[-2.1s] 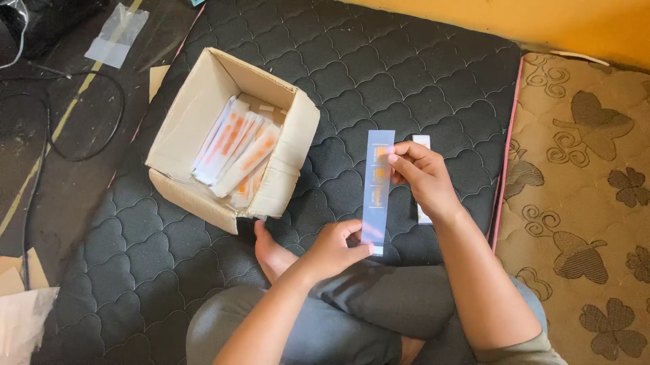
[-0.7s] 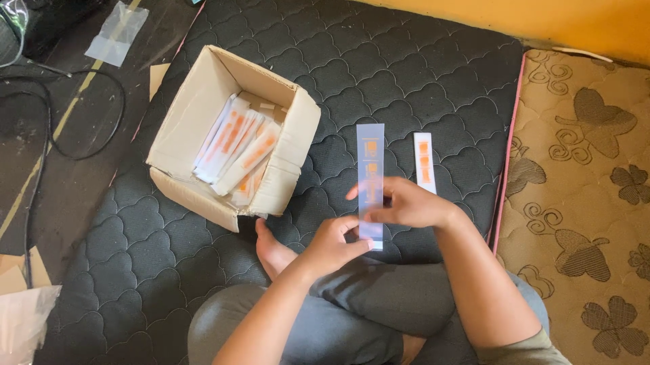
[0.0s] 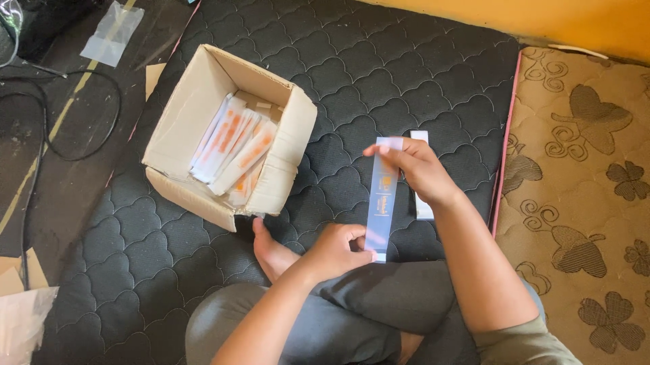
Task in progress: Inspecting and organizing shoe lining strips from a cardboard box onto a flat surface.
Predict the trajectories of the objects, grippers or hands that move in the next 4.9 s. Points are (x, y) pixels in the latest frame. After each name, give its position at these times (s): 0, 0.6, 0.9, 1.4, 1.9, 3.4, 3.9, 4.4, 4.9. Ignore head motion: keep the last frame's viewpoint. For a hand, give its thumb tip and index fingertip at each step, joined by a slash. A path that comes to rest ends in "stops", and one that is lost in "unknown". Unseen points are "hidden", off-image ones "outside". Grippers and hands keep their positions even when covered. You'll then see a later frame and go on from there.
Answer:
translucent lining strip with orange print: (383, 199) (376, 203) (368, 201) (375, 203) (385, 203) (369, 190) (369, 177) (371, 185) (375, 182)
left hand: (374, 257)/(367, 252) (373, 233)/(385, 219) (370, 180)/(380, 199) (384, 220)/(388, 226) (393, 258)/(394, 259) (319, 201)/(318, 199) (310, 187)/(315, 184) (319, 196)/(315, 181) (315, 193)/(311, 179)
right hand: (379, 151)/(368, 154) (373, 152)/(359, 163) (362, 166)/(348, 174) (381, 147)/(367, 153) (390, 143)/(376, 148) (431, 183)/(426, 187) (429, 175)/(425, 171) (430, 177)/(428, 171) (442, 187)/(420, 153)

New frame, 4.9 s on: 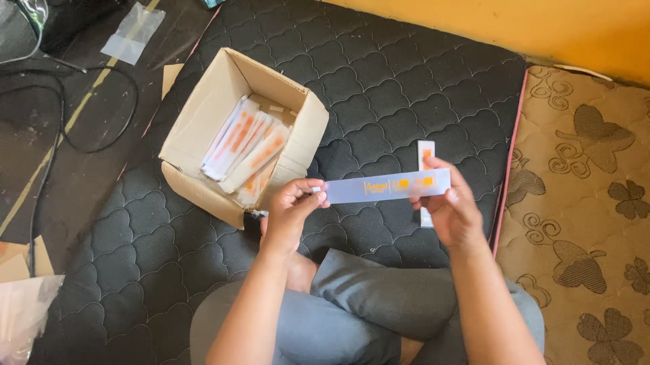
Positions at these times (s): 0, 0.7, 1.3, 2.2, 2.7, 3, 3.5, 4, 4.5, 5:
translucent lining strip with orange print: (383, 188) (406, 218) (405, 208) (357, 191) (357, 189) (357, 184) (335, 201) (317, 215) (332, 210) (346, 195)
left hand: (324, 195)/(321, 182) (362, 225)/(357, 197) (348, 209)/(342, 193) (304, 188)/(292, 177) (303, 186)/(289, 172) (299, 182)/(291, 163) (338, 209)/(344, 175) (372, 219)/(374, 202) (374, 202)/(366, 203) (335, 186)/(343, 183)
right hand: (449, 194)/(428, 161) (369, 218)/(356, 205) (380, 204)/(368, 196) (411, 188)/(399, 176) (414, 185)/(408, 174) (416, 184)/(410, 171) (395, 195)/(388, 182) (370, 214)/(362, 201) (376, 211)/(366, 198) (403, 195)/(397, 182)

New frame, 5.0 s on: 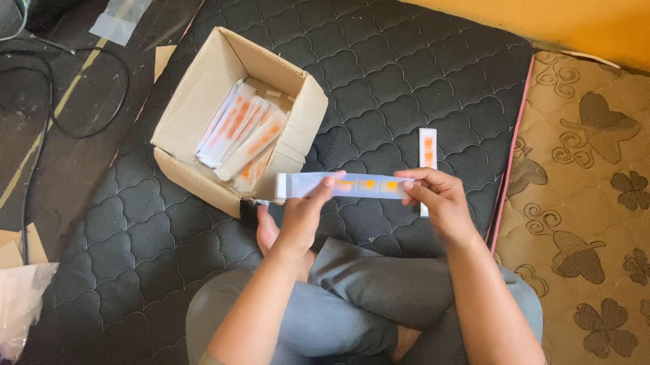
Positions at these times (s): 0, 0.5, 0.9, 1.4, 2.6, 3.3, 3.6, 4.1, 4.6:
translucent lining strip with orange print: (345, 186) (358, 176) (356, 173) (383, 174) (370, 182) (358, 180) (371, 185) (383, 202) (383, 203)
left hand: (334, 176)/(342, 173) (302, 167)/(304, 156) (301, 167)/(301, 157) (334, 195)/(334, 183) (367, 234)/(368, 229) (366, 225)/(367, 220) (368, 236)/(369, 235) (372, 250)/(368, 248) (371, 254)/(367, 251)
right hand: (404, 186)/(398, 173) (418, 179)/(412, 166) (402, 187)/(403, 170) (426, 158)/(436, 144) (373, 196)/(367, 161) (366, 208)/(355, 180) (372, 190)/(370, 174) (398, 163)/(403, 162) (400, 159)/(404, 155)

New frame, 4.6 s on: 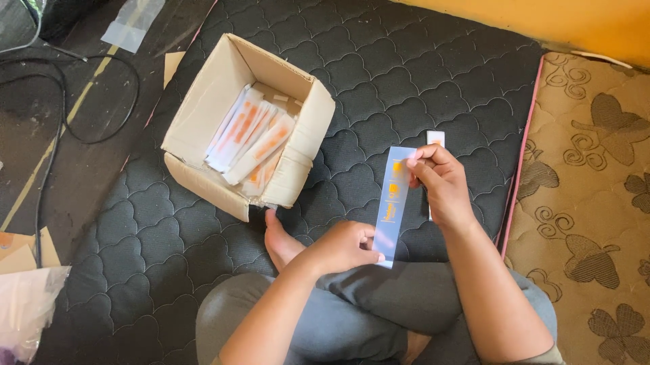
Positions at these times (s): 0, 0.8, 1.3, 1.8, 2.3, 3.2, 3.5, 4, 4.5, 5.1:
translucent lining strip with orange print: (392, 207) (388, 204) (364, 214) (364, 216) (382, 214) (389, 201) (394, 189) (440, 157) (428, 175) (428, 175)
left hand: (380, 258)/(375, 255) (397, 242)/(396, 237) (364, 198)/(380, 208) (369, 202)/(382, 207) (389, 227)/(392, 232) (390, 255)/(390, 252) (387, 241)/(386, 234) (420, 206)/(419, 199) (422, 217)/(412, 213) (427, 215)/(414, 212)
right hand: (409, 162)/(412, 159) (406, 162)/(407, 159) (373, 184)/(375, 182) (375, 180)/(379, 177) (398, 165)/(401, 161) (402, 161)/(405, 153) (408, 158)/(414, 145) (467, 126)/(471, 124) (439, 146)/(438, 141) (434, 148)/(440, 143)

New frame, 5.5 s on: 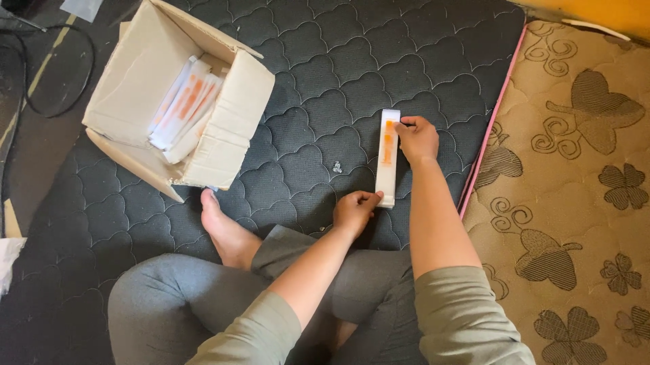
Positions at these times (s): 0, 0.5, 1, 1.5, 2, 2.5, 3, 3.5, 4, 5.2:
translucent lining strip with orange print: (194, 132) (194, 132) (194, 132) (194, 132) (231, 119) (223, 116) (201, 104) (175, 125) (299, 163) (297, 155)
left hand: (380, 195)/(376, 199) (381, 197)/(375, 204) (340, 209)/(337, 202) (171, 116)/(173, 110) (212, 147)/(211, 135) (187, 135)/(196, 130) (177, 116)/(177, 115) (154, 144)/(160, 136) (255, 192)/(259, 183) (239, 148)/(246, 144)
right hand: (397, 127)/(402, 124) (397, 126)/(399, 125) (357, 139)/(360, 127) (173, 113)/(170, 95) (256, 113)/(248, 107) (253, 107)/(256, 106) (216, 101)/(223, 83) (197, 128)/(201, 120) (339, 153)/(345, 158) (314, 184)/(296, 127)

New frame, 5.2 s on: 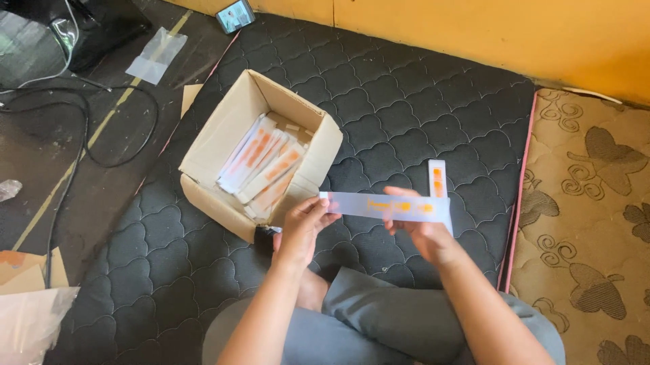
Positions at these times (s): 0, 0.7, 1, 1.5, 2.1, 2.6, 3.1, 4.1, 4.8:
translucent lining strip with orange print: (386, 206) (407, 224) (407, 226) (402, 214) (375, 203) (369, 201) (341, 214) (347, 211) (362, 201)
left hand: (326, 200)/(329, 197) (362, 224)/(362, 221) (367, 228)/(366, 227) (347, 215)/(347, 210) (320, 203)/(321, 195) (314, 200)/(314, 197) (364, 221)/(369, 204) (344, 211)/(350, 206) (314, 197)/(312, 188)
right hand: (435, 233)/(388, 182) (366, 223)/(358, 211) (364, 226)/(358, 215) (379, 212)/(373, 202) (402, 203)/(395, 189) (425, 202)/(410, 189) (397, 215)/(385, 202) (402, 217)/(388, 205) (413, 206)/(403, 192)

